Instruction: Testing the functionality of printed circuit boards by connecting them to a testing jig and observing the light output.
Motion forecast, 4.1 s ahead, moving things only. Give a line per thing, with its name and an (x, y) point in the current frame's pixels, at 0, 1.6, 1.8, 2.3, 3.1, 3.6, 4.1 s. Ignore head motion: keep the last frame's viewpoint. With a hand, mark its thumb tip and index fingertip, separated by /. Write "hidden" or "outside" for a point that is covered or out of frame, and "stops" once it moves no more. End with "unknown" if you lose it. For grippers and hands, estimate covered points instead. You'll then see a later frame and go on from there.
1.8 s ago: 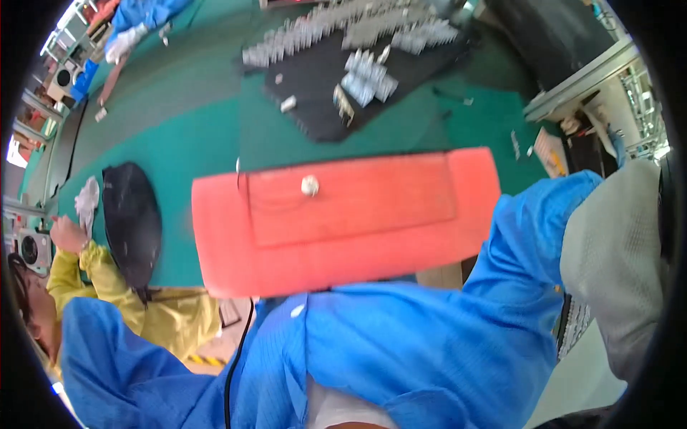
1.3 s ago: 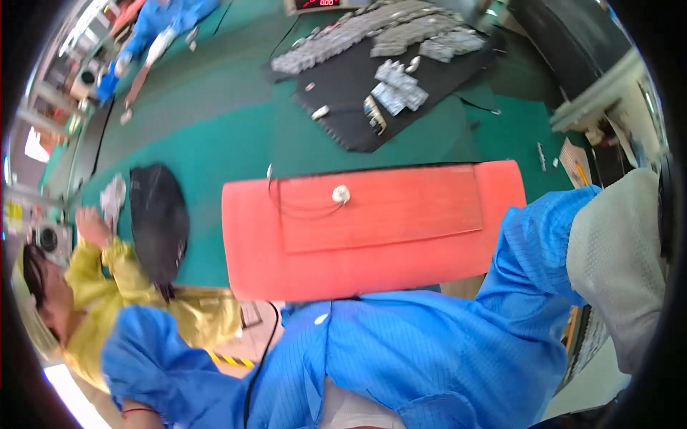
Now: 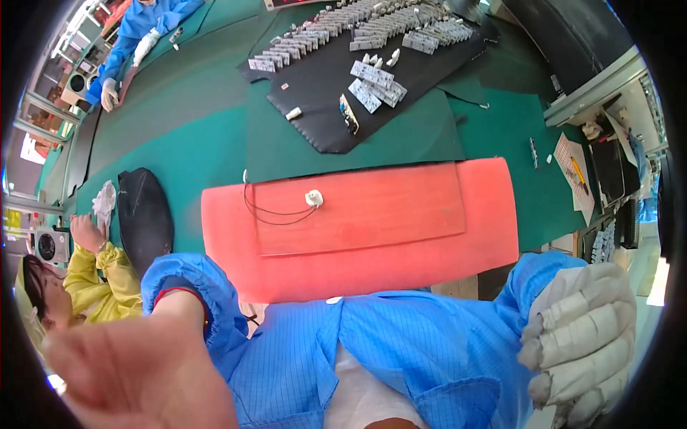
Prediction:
LED circuit board with wire lead: (348, 114) (360, 186) (358, 155) (357, 159) (343, 159) (177, 65) (177, 65)
LED circuit board with wire lead: (371, 74) hidden hidden hidden (371, 75) (353, 108) (335, 151)
left hand: outside (314, 199)/(308, 190) (312, 192)/(310, 183) (309, 191)/(309, 181) (315, 202)/(313, 193) (238, 105)/(226, 82) (316, 186)/(317, 180)
right hand: (559, 417)/(552, 405) (381, 187)/(389, 147) (378, 160)/(379, 140) (380, 142)/(375, 148) (382, 92)/(393, 71) (371, 121)/(371, 102) (368, 170)/(361, 154)

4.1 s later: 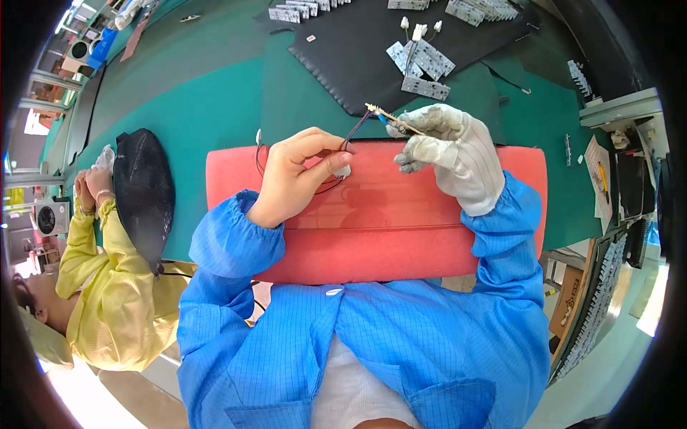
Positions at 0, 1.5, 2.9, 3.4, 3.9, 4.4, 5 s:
LED circuit board with wire lead: (425, 88) (426, 83) (380, 127) (391, 134) (387, 130) (392, 106) (174, 27)
left hand: (347, 159)/(349, 151) (335, 160)/(333, 147) (346, 160)/(344, 151) (343, 165)/(336, 149) (330, 162)/(328, 150) (341, 157)/(334, 142) (235, 76)/(241, 69)
right hand: (416, 147)/(406, 127) (432, 101)/(427, 96) (411, 151)/(398, 126) (424, 129)/(418, 116) (417, 114)/(408, 114) (428, 98)/(417, 92) (460, 65)/(460, 54)

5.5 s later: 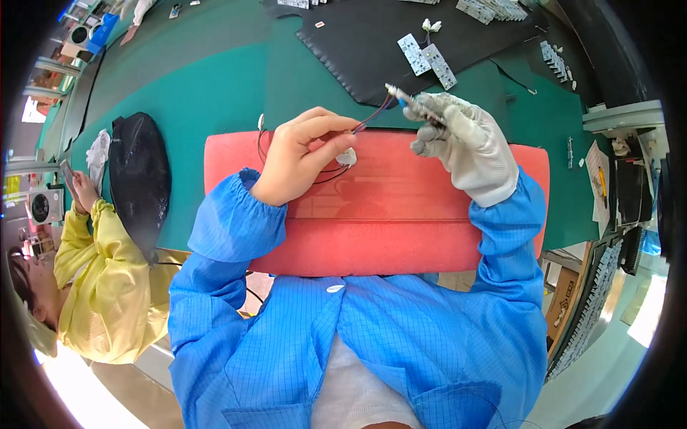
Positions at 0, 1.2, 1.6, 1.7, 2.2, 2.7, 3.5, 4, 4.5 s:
LED circuit board with wire lead: (413, 105) (410, 126) (402, 117) (402, 115) (384, 100) (193, 7) hidden hidden hidden
LED circuit board with wire lead: (439, 66) (439, 66) (439, 66) (439, 66) (439, 66) (435, 83) (406, 157) (404, 121) (404, 109)
LED circuit board with wire lead: (413, 55) (413, 55) (413, 55) (413, 55) (413, 55) (413, 55) (413, 55) (413, 55) (408, 71)
left hand: (346, 141)/(353, 126) (348, 159)/(346, 146) (340, 154)/(342, 143) (340, 154)/(342, 142) (345, 152)/(344, 136) (240, 50)/(229, 31) (348, 163)/(350, 146) (341, 143)/(342, 135) (339, 147)/(337, 137)
right hand: (447, 111)/(421, 102) (442, 119)/(431, 111) (433, 109)/(420, 106) (437, 107)/(423, 102) (446, 70)/(460, 53) (451, 104)/(452, 85) (436, 154)/(434, 125) (428, 110)/(419, 110) (438, 103)/(426, 101)

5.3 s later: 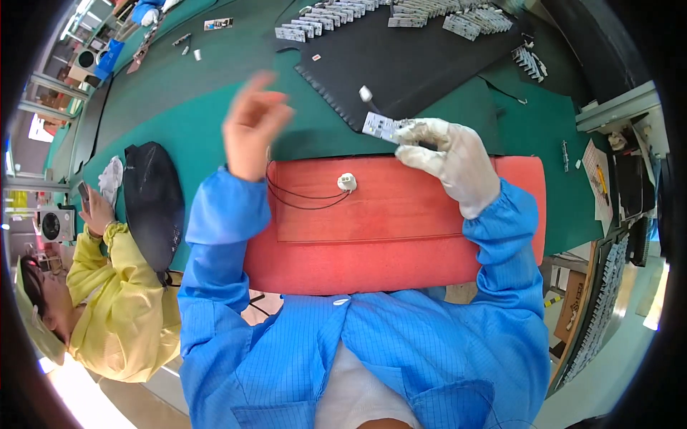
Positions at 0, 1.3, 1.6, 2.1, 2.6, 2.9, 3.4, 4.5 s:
LED circuit board with wire lead: (386, 129) (392, 169) (388, 161) (390, 144) (355, 132) hidden hidden hidden
bunch of LED circuit boards: (529, 63) (529, 63) (529, 63) (529, 63) (529, 63) (534, 56) (536, 57) (406, 104)
left hand: (281, 109)/(269, 83) (345, 182)/(340, 174) (350, 183)/(350, 168) (345, 181)/(338, 165) (326, 147)/(320, 142) (241, 73)/(238, 62) (277, 88)/(266, 65) (312, 123)/(325, 121)
right hand: (404, 154)/(405, 136) (426, 162)/(420, 139) (413, 143)/(404, 145) (423, 134)/(413, 137) (481, 91)/(477, 77) (520, 59)/(543, 55) (516, 48)/(530, 45) (410, 107)/(393, 86)

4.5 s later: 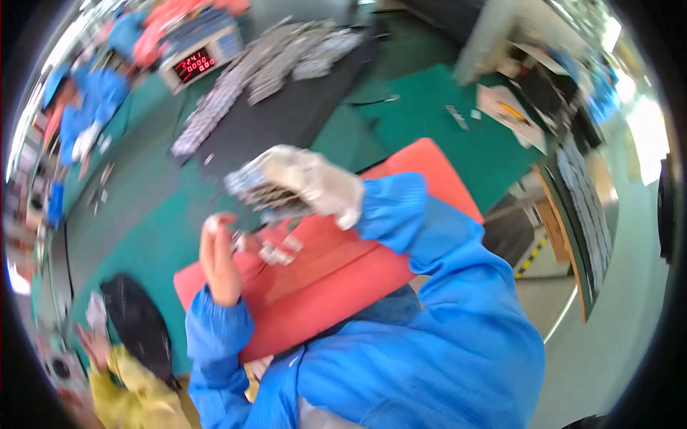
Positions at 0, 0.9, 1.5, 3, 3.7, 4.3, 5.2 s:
bunch of LED circuit boards: (263, 191) (314, 245) (321, 251) (344, 233) (326, 229) (326, 225) (325, 256)
LED circuit board with wire lead: hidden (299, 212) (319, 238) (305, 216) (283, 210) hidden hidden
LED circuit board with wire lead: hidden hidden hidden hidden (317, 220) (308, 203) (305, 242)
left hand: (219, 231)/(231, 223) (264, 231)/(266, 229) (276, 257)/(268, 249) (278, 255)/(267, 248) (257, 253)/(253, 249) (284, 249)/(279, 239) (266, 268)/(259, 259)
right hand: (269, 190)/(255, 178) (304, 226)/(309, 222) (330, 258)/(313, 223) (320, 204)/(332, 212) (315, 194)/(308, 202) (310, 176)/(295, 199) (319, 243)/(310, 216)

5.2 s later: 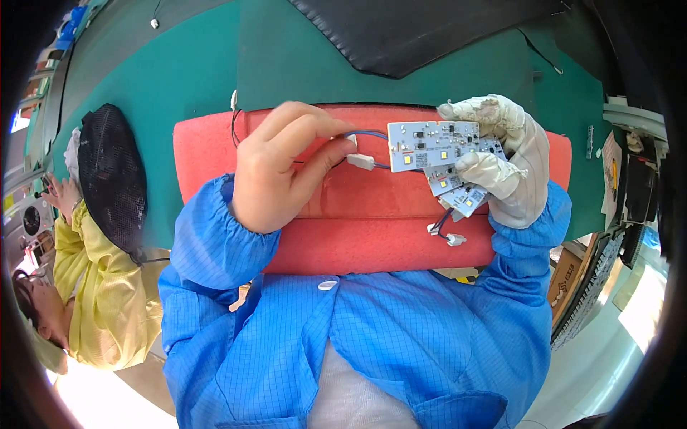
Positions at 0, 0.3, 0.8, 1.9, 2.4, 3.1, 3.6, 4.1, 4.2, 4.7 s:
bunch of LED circuit boards: (462, 184) (475, 162) (477, 152) (468, 126) (467, 182) (477, 183) (470, 158) (474, 155) (475, 154) (475, 99)
LED circuit board with wire lead: (433, 145) (430, 109) (430, 100) hidden hidden hidden hidden hidden hidden hidden
LED circuit board with wire lead: hidden hidden hidden (446, 83) (437, 84) (448, 129) (424, 104) (426, 97) (426, 94) (140, 19)
left hand: (341, 145)/(342, 128) (348, 146)/(348, 129) (350, 146)/(352, 127) (363, 121)/(377, 103) (340, 107)/(346, 98) (341, 140)/(346, 124) (345, 134)/(351, 116) (347, 142)/(346, 118) (351, 144)/(348, 117) (197, 9)/(211, 5)
right hand: (459, 161)/(450, 113) (465, 143)/(459, 93) (468, 91)/(456, 95) (472, 80)/(433, 62) (464, 135)/(424, 106) (463, 153)/(458, 110) (457, 144)/(445, 96) (463, 107)/(438, 90) (467, 106)/(443, 91) (487, 71)/(450, 50)

